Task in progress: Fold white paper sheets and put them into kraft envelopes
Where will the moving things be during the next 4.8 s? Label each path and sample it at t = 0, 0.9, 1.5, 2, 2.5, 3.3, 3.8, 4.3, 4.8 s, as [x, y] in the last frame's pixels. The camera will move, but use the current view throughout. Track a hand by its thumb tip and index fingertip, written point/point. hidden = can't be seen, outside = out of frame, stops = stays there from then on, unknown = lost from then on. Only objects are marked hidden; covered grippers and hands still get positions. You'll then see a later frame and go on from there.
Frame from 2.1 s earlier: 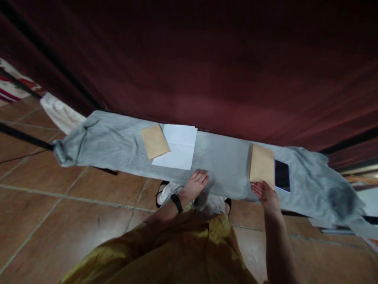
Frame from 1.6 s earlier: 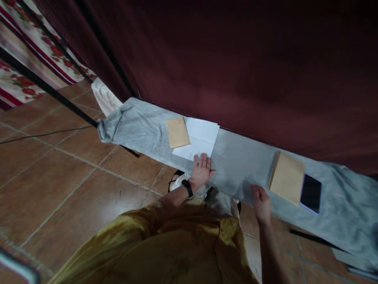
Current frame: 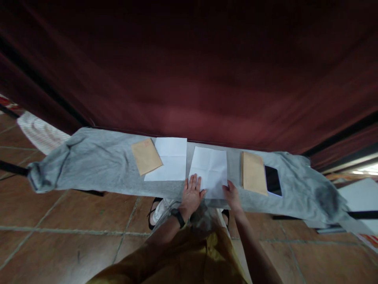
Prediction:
left hand: [205, 190]/[201, 178] [201, 182]/[198, 171] [204, 159]/[202, 151] [202, 157]/[198, 150] [206, 202]/[208, 187] [197, 199]/[203, 199] [195, 175]/[190, 163] [193, 173]/[195, 163] [206, 173]/[206, 163]
right hand: [224, 186]/[222, 182] [218, 183]/[222, 173] [213, 159]/[214, 152] [208, 169]/[208, 161] [216, 192]/[218, 181] [231, 199]/[228, 191] [230, 175]/[228, 176] [226, 173]/[227, 168] [213, 173]/[214, 165]

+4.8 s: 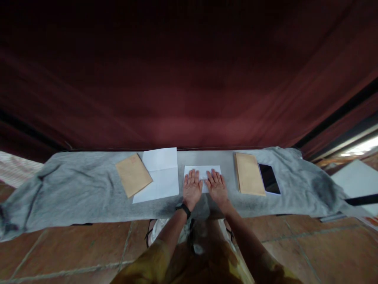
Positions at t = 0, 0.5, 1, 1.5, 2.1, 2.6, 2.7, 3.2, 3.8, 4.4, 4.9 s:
white paper sheet: [203, 178] [203, 178] [203, 178] [202, 178] [201, 167] [199, 190] [198, 190] [198, 188] [204, 189] stops
left hand: [201, 182]/[199, 171] [209, 177]/[207, 168] [197, 175]/[194, 166] [189, 180]/[186, 173] [192, 182]/[196, 180] [198, 216]/[204, 209] [196, 215]/[204, 209] [187, 204]/[191, 200] [189, 206]/[199, 198] [188, 207]/[197, 198] [217, 187]/[217, 178]
right hand: [207, 182]/[208, 173] [213, 181]/[216, 172] [204, 177]/[205, 169] [212, 181]/[215, 171] [229, 180]/[226, 173] [205, 200]/[199, 192] [200, 199]/[194, 192] [220, 197]/[210, 192] [226, 206]/[213, 193] [210, 205]/[208, 193] [211, 205]/[209, 195]

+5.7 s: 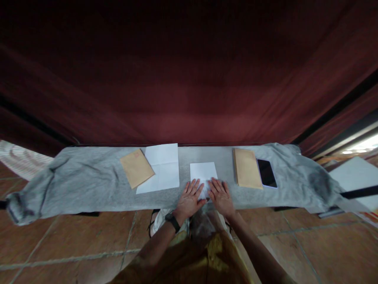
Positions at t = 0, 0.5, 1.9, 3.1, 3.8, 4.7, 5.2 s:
left hand: [206, 201]/[204, 186] [197, 207]/[199, 192] [189, 184]/[187, 174] [208, 186]/[205, 175] [198, 186]/[199, 174] [194, 184]/[197, 183] [190, 175]/[192, 173]
right hand: [211, 193]/[209, 183] [218, 197]/[217, 186] [217, 181]/[216, 179] [207, 189]/[205, 178] [202, 185]/[202, 175] [214, 187]/[212, 181] [214, 179]/[213, 178]

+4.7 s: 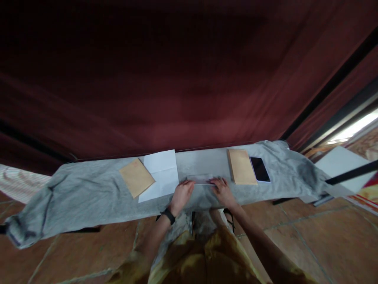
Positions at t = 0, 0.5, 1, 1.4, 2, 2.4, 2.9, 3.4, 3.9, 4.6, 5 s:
white paper sheet: [201, 181] [200, 186] [199, 185] [199, 187] [199, 187] [199, 187] [199, 187] [202, 188] [202, 176] [198, 186] [197, 188]
left hand: [193, 187]/[196, 186] [189, 179]/[191, 177] [198, 189]/[197, 179] [195, 195]/[190, 184] [201, 203]/[198, 190] [201, 203]/[198, 189] [202, 198]/[196, 184] [203, 197]/[196, 184] [194, 189]/[200, 177] [194, 201]/[196, 191] [207, 194]/[200, 182]
right hand: [213, 187]/[210, 183] [211, 180]/[211, 179] [200, 189]/[201, 178] [206, 189]/[208, 179] [198, 192]/[195, 183] [206, 192]/[207, 181] [207, 193]/[207, 181] [209, 180]/[205, 177] [210, 180]/[207, 180] [202, 191]/[199, 182] [205, 194]/[202, 183]

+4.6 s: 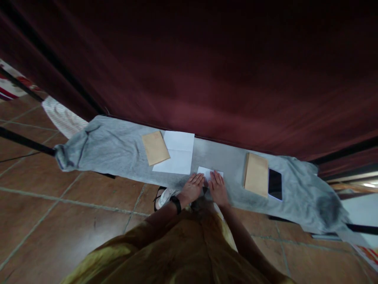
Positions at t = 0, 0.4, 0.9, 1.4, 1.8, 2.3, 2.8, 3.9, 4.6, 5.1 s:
kraft envelope: [155, 148] [155, 148] [155, 148] [155, 148] [155, 148] [153, 150] [149, 152] [196, 175] [197, 182] [197, 183]
left hand: [200, 188]/[205, 180] [215, 186]/[211, 173] [206, 187]/[201, 173] [203, 187]/[202, 174] [154, 159]/[144, 157] unknown
right hand: [211, 183]/[210, 173] [212, 185]/[212, 175] [218, 187]/[222, 177] [212, 187]/[215, 177] [212, 187]/[216, 177] [213, 187]/[216, 177] [212, 185]/[214, 176] [212, 181]/[209, 178] [217, 184]/[218, 183] [220, 186]/[216, 184]

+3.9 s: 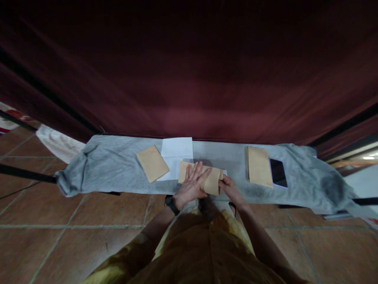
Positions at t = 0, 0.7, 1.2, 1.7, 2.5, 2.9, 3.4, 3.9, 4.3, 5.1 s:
white paper sheet: [223, 174] [223, 174] [223, 174] [223, 174] [224, 178] [217, 176] [216, 178] [221, 176] [222, 177] [229, 172]
kraft envelope: [200, 177] [202, 184] [203, 185] [203, 184] [197, 181] [185, 181] [185, 181] [186, 181] [186, 181] [201, 178]
left hand: [207, 195]/[208, 170] [206, 197]/[211, 175] [208, 197]/[213, 176] [208, 198]/[217, 180] [201, 193]/[202, 171] [190, 192]/[189, 171] [189, 192]/[188, 171] [190, 193]/[189, 171] [190, 193]/[190, 170] [201, 190]/[204, 168]
right hand: [216, 181]/[213, 178] [222, 183]/[222, 181] [225, 184]/[220, 182] [220, 185]/[216, 184] [227, 176]/[226, 177] [221, 182]/[226, 178] [222, 179]/[223, 177] [229, 178]/[228, 180] [229, 179]/[229, 182] [219, 180]/[216, 183]

